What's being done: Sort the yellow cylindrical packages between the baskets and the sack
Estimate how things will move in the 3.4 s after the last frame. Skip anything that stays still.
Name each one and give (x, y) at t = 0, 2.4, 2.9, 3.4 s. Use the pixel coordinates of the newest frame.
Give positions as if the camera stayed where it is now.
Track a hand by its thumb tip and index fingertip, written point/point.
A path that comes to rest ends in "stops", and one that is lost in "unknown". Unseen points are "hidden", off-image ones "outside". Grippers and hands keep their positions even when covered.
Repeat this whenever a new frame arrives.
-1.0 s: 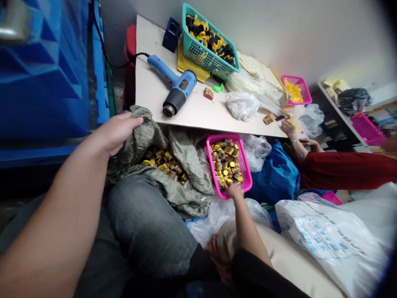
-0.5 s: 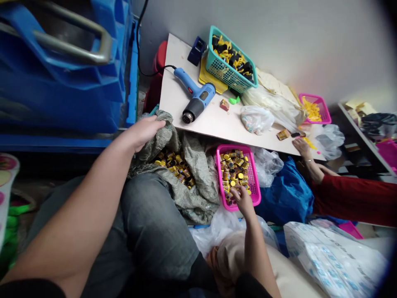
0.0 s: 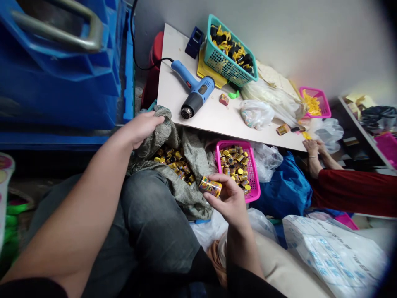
grey-green woven sack: (174, 162) hidden hidden (188, 163)
right hand: (204, 194)/(209, 180) (205, 197)/(218, 189) (203, 193)/(215, 188) unknown

